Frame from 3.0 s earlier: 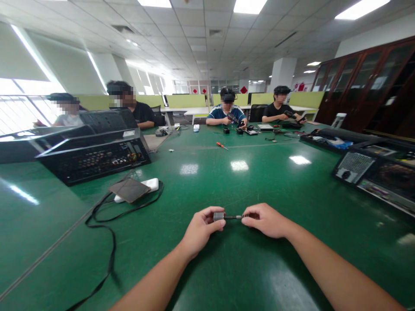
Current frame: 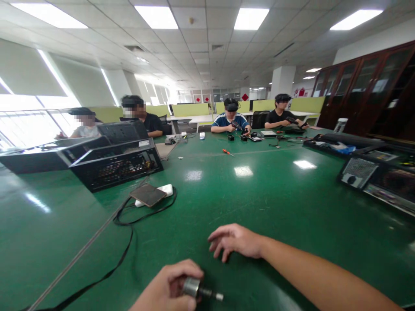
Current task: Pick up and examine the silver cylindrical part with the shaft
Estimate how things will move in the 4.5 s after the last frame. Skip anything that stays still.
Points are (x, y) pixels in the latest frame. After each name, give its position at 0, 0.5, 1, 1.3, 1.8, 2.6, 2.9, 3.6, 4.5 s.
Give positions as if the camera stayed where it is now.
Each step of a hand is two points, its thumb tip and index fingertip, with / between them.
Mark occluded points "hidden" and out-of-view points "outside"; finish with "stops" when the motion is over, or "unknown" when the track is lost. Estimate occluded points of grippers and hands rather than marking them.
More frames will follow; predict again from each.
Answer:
right hand: (218, 249)/(207, 243) (246, 220)/(240, 206) (241, 229)/(235, 220) (240, 228)/(236, 225) (240, 228)/(237, 225) (241, 228)/(238, 225) (242, 227)/(239, 224) stops

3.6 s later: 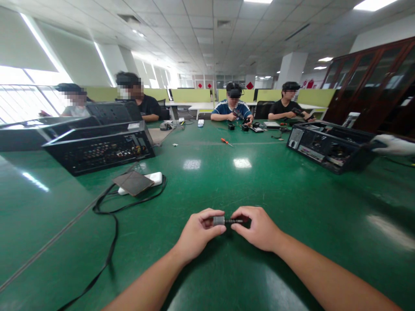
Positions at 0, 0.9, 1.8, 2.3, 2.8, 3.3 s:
silver cylindrical part with shaft: (222, 221) (221, 220) (219, 219) (218, 218) stops
small dark coil spring: (235, 222) (236, 220) (240, 219) (241, 218) stops
left hand: (226, 229)/(226, 216) (226, 229)/(225, 214) (224, 227)/(222, 213) (223, 226)/(221, 212) (222, 223)/(219, 210) (221, 222)/(219, 210)
right hand: (234, 227)/(231, 223) (236, 226)/(233, 222) (237, 224)/(234, 221) (238, 224)/(235, 220) (240, 223)/(237, 220) (241, 222)/(238, 218)

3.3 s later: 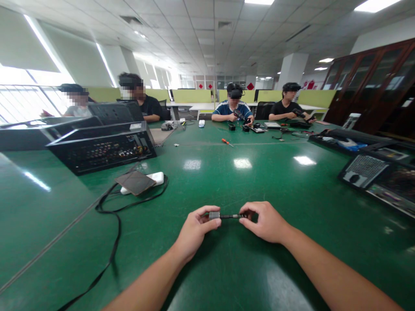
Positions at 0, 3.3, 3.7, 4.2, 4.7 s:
silver cylindrical part with shaft: (217, 215) (156, 269) (208, 211) (208, 214) (209, 216)
small dark coil spring: (244, 216) hidden hidden hidden (219, 215)
left hand: (223, 221)/(220, 210) (158, 282)/(162, 259) (215, 219)/(211, 207) (214, 223)/(210, 210) (213, 225)/(211, 212)
right hand: (243, 221)/(240, 218) (195, 221)/(190, 224) (223, 210)/(221, 200) (217, 218)/(217, 218) (216, 221)/(215, 216)

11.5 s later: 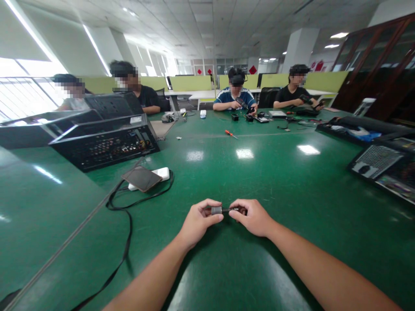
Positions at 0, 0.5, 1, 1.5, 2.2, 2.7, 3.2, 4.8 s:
small dark coil spring: (237, 209) (238, 209) (239, 208) (240, 207) (241, 206) (243, 205) (265, 195) hidden
right hand: (230, 214)/(229, 214) (232, 213)/(230, 213) (233, 213)/(231, 212) (234, 211)/(231, 210) (234, 210)/(232, 210) (236, 210)/(235, 210) (262, 195)/(261, 195) outside/(84, 294)

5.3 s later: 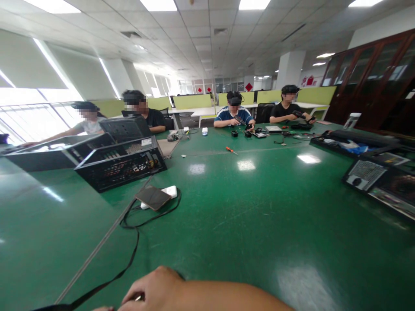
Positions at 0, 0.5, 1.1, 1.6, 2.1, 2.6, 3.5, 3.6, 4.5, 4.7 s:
silver cylindrical part with shaft: hidden (165, 282) (232, 223) (231, 222) stops
right hand: outside (187, 252)/(182, 251) (242, 215)/(236, 217) (238, 226)/(235, 223) (237, 225)/(235, 225) (237, 225)/(236, 225) (238, 225)/(237, 225) (238, 224)/(237, 224) stops

